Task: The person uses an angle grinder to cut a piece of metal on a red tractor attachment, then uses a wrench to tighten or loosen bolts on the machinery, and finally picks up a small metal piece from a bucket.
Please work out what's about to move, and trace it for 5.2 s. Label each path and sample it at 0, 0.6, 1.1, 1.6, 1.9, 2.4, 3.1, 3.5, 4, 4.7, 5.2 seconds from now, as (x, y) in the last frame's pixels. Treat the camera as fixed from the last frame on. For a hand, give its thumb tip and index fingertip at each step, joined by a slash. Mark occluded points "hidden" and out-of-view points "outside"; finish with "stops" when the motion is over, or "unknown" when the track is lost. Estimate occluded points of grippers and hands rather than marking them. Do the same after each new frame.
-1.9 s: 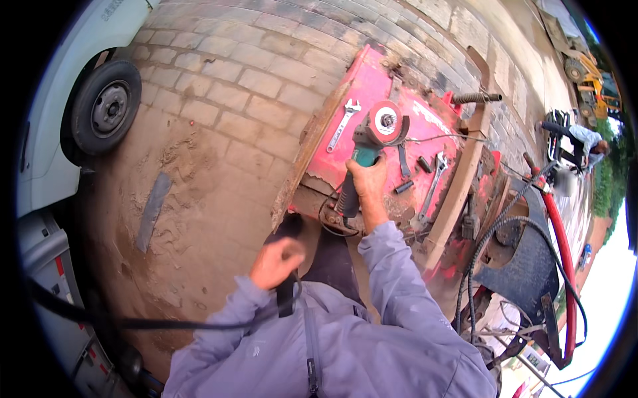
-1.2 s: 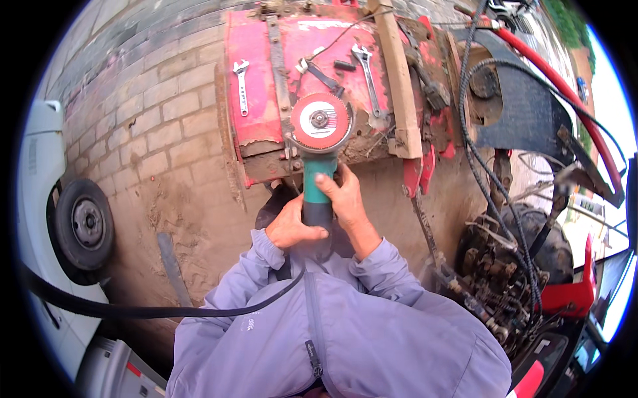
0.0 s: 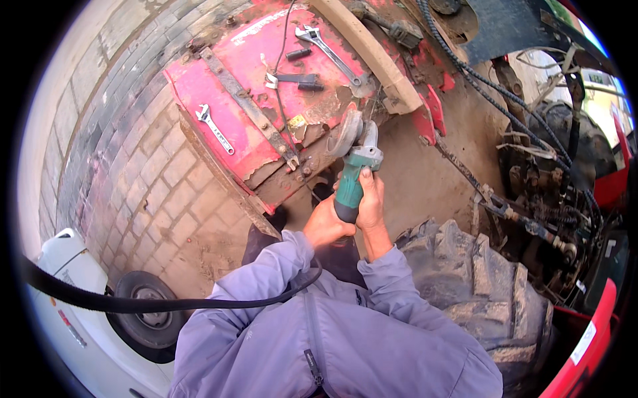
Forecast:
green angle grinder: (357, 165) (354, 178) (377, 173) (384, 145) (386, 138) stops
left hand: (352, 229)/(351, 210) (351, 236)/(349, 225) (363, 230)/(364, 221) (382, 196)/(377, 179) (382, 190)/(374, 175) (382, 187)/(376, 173) (383, 188)/(379, 176) (383, 186)/(381, 174) (384, 190)/(385, 179) (382, 188)/(370, 173) (383, 185)/(371, 169)
right hand: (368, 169)/(349, 168) (369, 177)/(348, 186) (363, 183)/(367, 181) (370, 154)/(380, 151) (372, 149)/(382, 147) (373, 145)/(383, 145) (372, 146)/(384, 144) (373, 144)/(385, 142) (375, 147)/(388, 145) (373, 150)/(378, 151) (374, 147)/(380, 147)

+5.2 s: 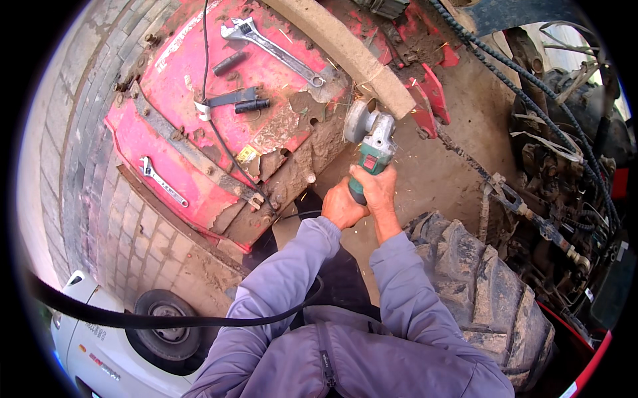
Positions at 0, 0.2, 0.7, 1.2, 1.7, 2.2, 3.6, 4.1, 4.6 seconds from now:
left hand: (371, 208)/(355, 186) (372, 206)/(357, 183) (372, 203)/(359, 183) (374, 205)/(363, 185) (375, 214)/(372, 199) (380, 216)/(382, 202) (375, 218)/(372, 200) (375, 213)/(368, 193) (375, 223)/(375, 210)
right hand: (354, 166)/(363, 163) (353, 167)/(361, 162) (355, 163)/(362, 160) (354, 164)/(366, 158) (354, 165)/(372, 157) (360, 165)/(379, 156) (359, 168)/(374, 162) (358, 167)/(370, 159) (357, 177)/(373, 167)

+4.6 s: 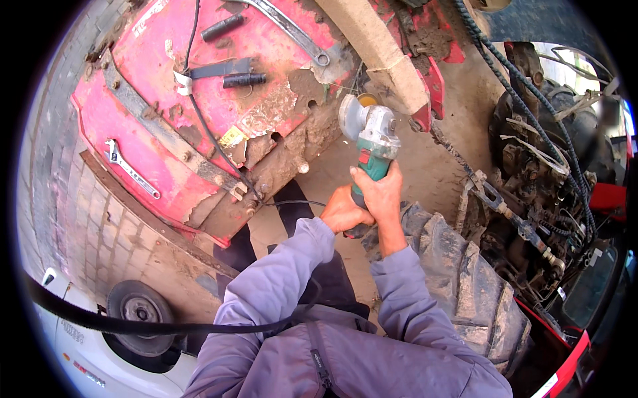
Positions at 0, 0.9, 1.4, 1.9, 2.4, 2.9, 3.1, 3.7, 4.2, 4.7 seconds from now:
green angle grinder: (375, 144) (385, 136) (384, 135) (385, 139) (384, 138) (384, 137) (384, 143) (384, 134) (387, 139) (400, 157)
left hand: (371, 219)/(370, 205) (379, 219)/(387, 203) (375, 221)/(383, 203) (373, 226)/(384, 206) (373, 223)/(380, 205) (370, 223)/(379, 205) (368, 226)/(375, 211) (370, 221)/(378, 206) (378, 225)/(385, 207) (382, 216)/(368, 199)
right hand: (356, 169)/(373, 159) (363, 167)/(388, 153) (361, 166)/(385, 153) (360, 171)/(388, 159) (359, 170)/(386, 156) (359, 169)/(384, 156) (359, 173)/(382, 162) (359, 167)/(383, 155) (364, 172)/(386, 160) (371, 178)/(381, 168)

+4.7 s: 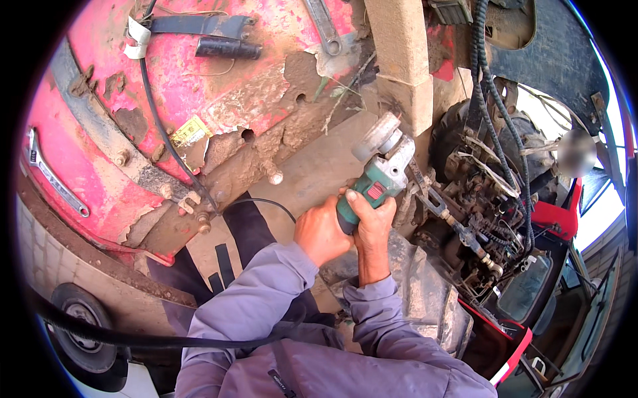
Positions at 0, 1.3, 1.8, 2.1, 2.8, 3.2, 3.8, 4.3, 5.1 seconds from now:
green angle grinder: (380, 172) (379, 165) (377, 162) (376, 161) (376, 162) (377, 161) (378, 162) (377, 159) (376, 154)
left hand: (351, 231)/(336, 211) (347, 220)/(331, 200) (343, 218)/(331, 199) (345, 219)/(331, 202) (353, 222)/(335, 202) (356, 223)/(338, 204) unknown
right hand: (350, 194)/(358, 182) (350, 183)/(357, 174) (347, 181)/(358, 172) (346, 181)/(355, 174) (349, 183)/(356, 176) (349, 185)/(356, 178) (350, 185)/(357, 179) (350, 183)/(359, 176) (349, 177)/(355, 174)

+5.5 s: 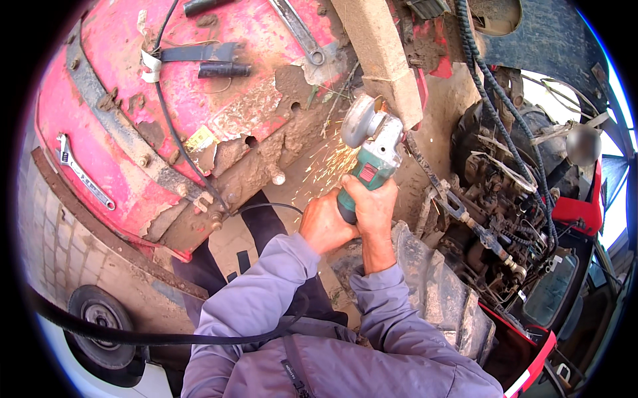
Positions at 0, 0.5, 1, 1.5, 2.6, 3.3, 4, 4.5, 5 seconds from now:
left hand: (363, 225)/(347, 204) (367, 225)/(351, 204) (367, 230)/(357, 207) (362, 230)/(354, 208) (344, 233)/(353, 218) (342, 238)/(352, 222) (348, 235)/(357, 220) (352, 237)/(360, 220) (353, 237)/(354, 222)
right hand: (349, 175)/(355, 173) (349, 176)/(359, 171) (348, 176)/(367, 164) (346, 176)/(363, 165) (335, 175)/(357, 159) (335, 181)/(355, 164) (338, 178)/(358, 162) (340, 179)/(362, 163) (340, 183)/(357, 169)

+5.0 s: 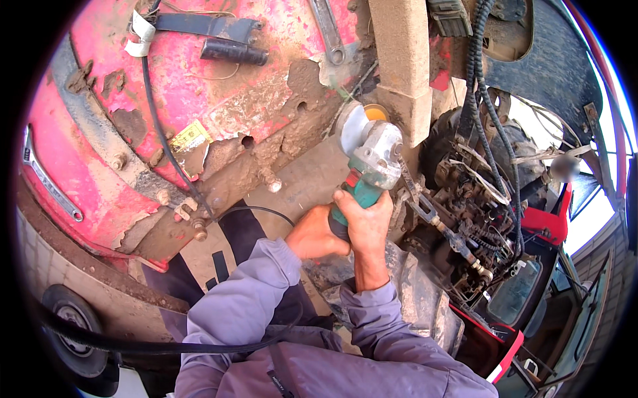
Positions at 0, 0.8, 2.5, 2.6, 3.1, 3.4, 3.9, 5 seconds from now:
left hand: (346, 247)/(346, 230) (352, 246)/(352, 228) (356, 254)/(356, 239) stops
right hand: (339, 193)/(355, 179) (345, 194)/(360, 180) (346, 196)/(364, 180) (347, 198)/(365, 183) (349, 198)/(367, 183) (347, 197)/(369, 179) (347, 195)/(370, 176) (349, 196)/(366, 180)

